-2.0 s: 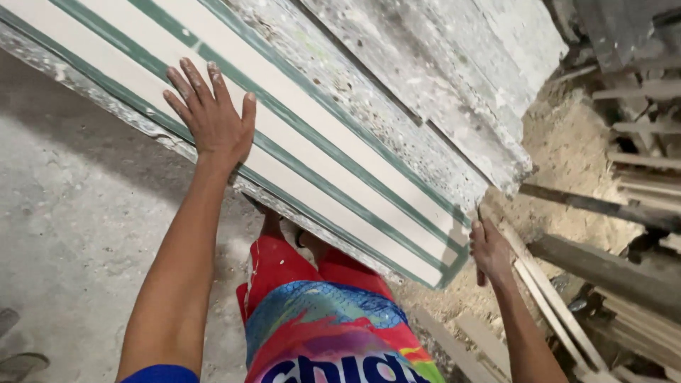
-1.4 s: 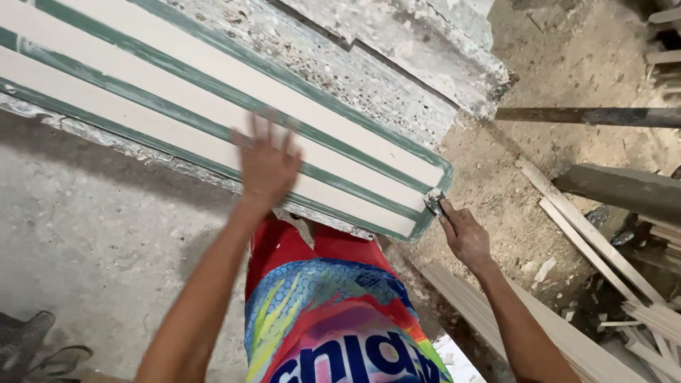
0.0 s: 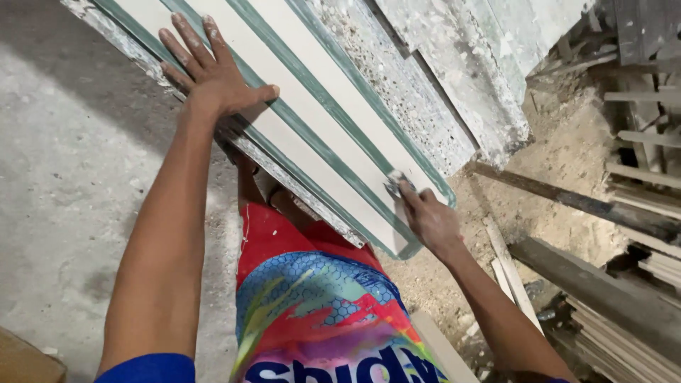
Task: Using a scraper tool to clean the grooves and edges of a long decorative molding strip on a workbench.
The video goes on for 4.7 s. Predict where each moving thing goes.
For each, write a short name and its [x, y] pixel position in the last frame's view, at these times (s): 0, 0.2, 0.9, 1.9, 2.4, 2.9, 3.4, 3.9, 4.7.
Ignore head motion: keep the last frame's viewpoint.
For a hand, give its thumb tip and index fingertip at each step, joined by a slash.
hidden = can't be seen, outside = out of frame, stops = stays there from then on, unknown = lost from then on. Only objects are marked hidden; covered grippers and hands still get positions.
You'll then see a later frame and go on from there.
small metal scraper with wooden handle: [399, 188] [330, 106] [300, 70] outside outside outside outside [426, 219] [391, 228]
left hand: [277, 90]/[209, 26] [277, 94]/[209, 25] [275, 98]/[217, 27] [271, 99]/[223, 35] [265, 96]/[221, 34] [265, 98]/[223, 37] [268, 96]/[221, 36] [271, 85]/[213, 32] [301, 142]/[269, 97]
right hand: [401, 202]/[401, 182] [333, 125]/[333, 106] [306, 84]/[304, 72] outside outside outside outside [427, 232]/[430, 214] [391, 241]/[394, 217]

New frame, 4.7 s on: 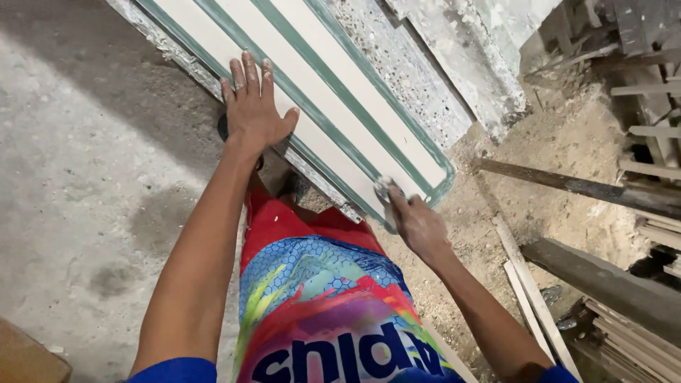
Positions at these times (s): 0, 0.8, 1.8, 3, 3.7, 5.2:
small metal scraper with wooden handle: [387, 194] [369, 174] outside outside outside outside
left hand: [295, 105]/[263, 62] [266, 105]/[258, 56] outside outside outside outside
right hand: [387, 206]/[390, 183] [370, 183]/[367, 165] [195, 5]/outside outside outside outside

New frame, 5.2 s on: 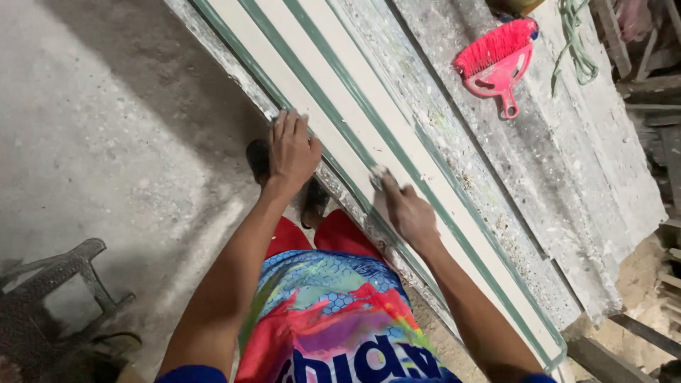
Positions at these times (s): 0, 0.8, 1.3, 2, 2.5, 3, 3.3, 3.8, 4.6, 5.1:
small metal scraper with wooden handle: [382, 179] [442, 168] [435, 163] [397, 101] [397, 93] [408, 117] [419, 127] [384, 79] [399, 94] [386, 78]
left hand: [313, 139]/[304, 118] [365, 122]/[342, 87] [351, 91]/[323, 60] [336, 87]/[289, 35] [333, 91]/[288, 37] [334, 91]/[290, 37] [334, 90]/[289, 36] [334, 89]/[290, 34] [338, 88]/[292, 34] [335, 94]/[292, 37]
right hand: [384, 197]/[381, 178] [440, 183]/[445, 168] [440, 174]/[439, 158] [406, 119]/[404, 106] [402, 105]/[401, 97] [412, 126]/[410, 114] [422, 136]/[420, 122] [391, 92]/[389, 80] [400, 106]/[398, 95] [385, 85]/[385, 75]

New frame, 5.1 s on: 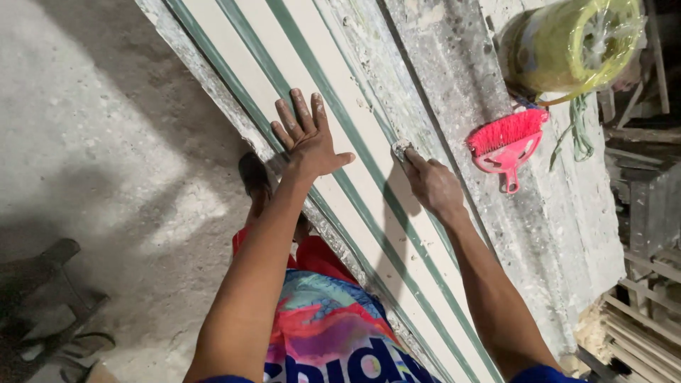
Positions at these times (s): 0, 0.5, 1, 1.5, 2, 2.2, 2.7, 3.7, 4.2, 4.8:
small metal scraper with wooden handle: [405, 155] [399, 145] [393, 134] [391, 131] [367, 83] [415, 170] [443, 228] [435, 220] [425, 200] [345, 60]
right hand: [405, 166]/[404, 149] [400, 156]/[397, 140] [393, 146]/[392, 132] [393, 132]/[389, 119] [375, 81]/[376, 99] [414, 170]/[414, 183] [445, 236]/[446, 228] [438, 234]/[440, 215] [425, 216]/[427, 199] [350, 79]/[351, 66]

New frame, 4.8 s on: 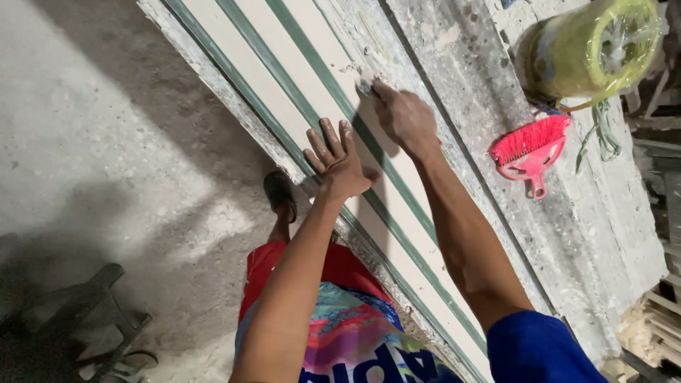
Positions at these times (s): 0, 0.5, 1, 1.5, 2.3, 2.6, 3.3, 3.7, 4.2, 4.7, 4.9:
small metal scraper with wooden handle: [369, 89] [357, 57] [361, 50] [401, 119] [374, 92] [353, 46] [379, 81] outside outside outside outside
left hand: [375, 179]/[341, 126] [376, 178]/[343, 128] [374, 179]/[345, 130] [377, 185]/[348, 133] outside outside outside outside outside outside outside
right hand: [375, 107]/[375, 94] [362, 69]/[362, 57] [365, 65]/[364, 55] [407, 120]/[405, 119] [377, 108]/[380, 90] [359, 59]/[363, 41] [378, 87]/[381, 76] outside outside [317, 2]/outside outside

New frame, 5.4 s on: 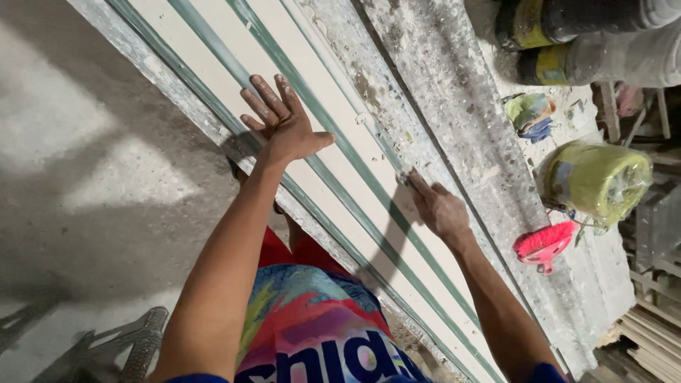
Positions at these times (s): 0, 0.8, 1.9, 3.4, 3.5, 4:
small metal scraper with wooden handle: [410, 180] [383, 143] [369, 125] [350, 95] [367, 115] [329, 64]
right hand: [412, 195]/[410, 177] [386, 152]/[384, 136] [371, 136]/[370, 120] [352, 105]/[352, 90] [363, 122]/[364, 109] [328, 75]/[330, 59]

